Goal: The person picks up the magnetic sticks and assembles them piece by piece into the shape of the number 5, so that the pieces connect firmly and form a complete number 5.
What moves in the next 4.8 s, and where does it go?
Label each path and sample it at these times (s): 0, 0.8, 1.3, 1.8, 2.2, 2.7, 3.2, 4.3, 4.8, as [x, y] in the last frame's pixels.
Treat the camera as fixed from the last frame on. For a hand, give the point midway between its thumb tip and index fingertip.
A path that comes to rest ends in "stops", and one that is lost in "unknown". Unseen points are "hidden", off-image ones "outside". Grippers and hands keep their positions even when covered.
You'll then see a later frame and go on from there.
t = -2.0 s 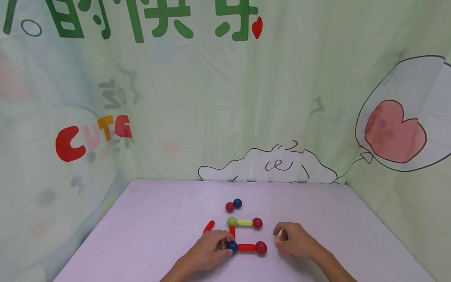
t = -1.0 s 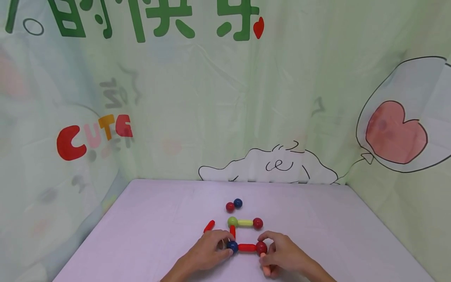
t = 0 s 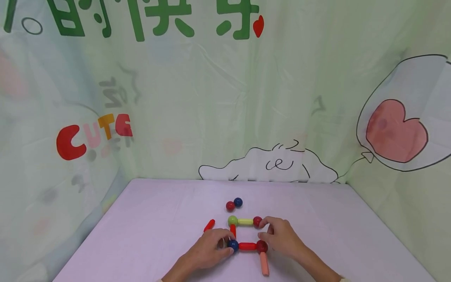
blue magnetic ball: [238, 202] [237, 203] [246, 208] [249, 208] [255, 214] [262, 239] [265, 261] [267, 276] [267, 276]
right hand: [268, 231] [247, 205] [252, 209] [255, 209] [261, 217] [268, 240] [270, 261] [269, 280] [272, 270]

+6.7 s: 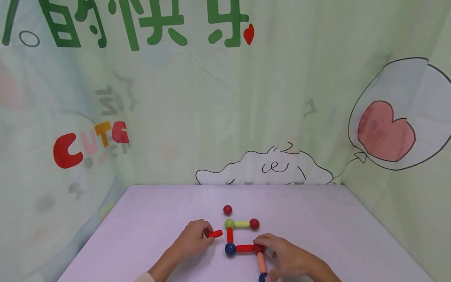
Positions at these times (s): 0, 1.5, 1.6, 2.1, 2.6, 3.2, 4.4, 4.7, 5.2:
red magnetic stick: [214, 234] [246, 279] stops
red magnetic ball: [228, 210] [228, 210] [228, 210] [228, 210] [228, 210] [228, 210] [225, 209] [220, 213] [219, 218]
left hand: [224, 236] [256, 279] [258, 281] [259, 280] [259, 275] [245, 226] [237, 212] [235, 214] [234, 218]

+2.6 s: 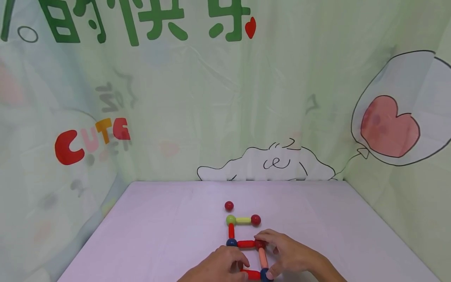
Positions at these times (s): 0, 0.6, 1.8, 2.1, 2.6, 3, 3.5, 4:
red magnetic ball: [229, 206] [229, 206] [226, 206] [222, 209] [221, 214] [223, 219] [226, 234] [229, 255]
left hand: [260, 271] [247, 223] [238, 209] [236, 210] [235, 214] [236, 219] [241, 235] [242, 254]

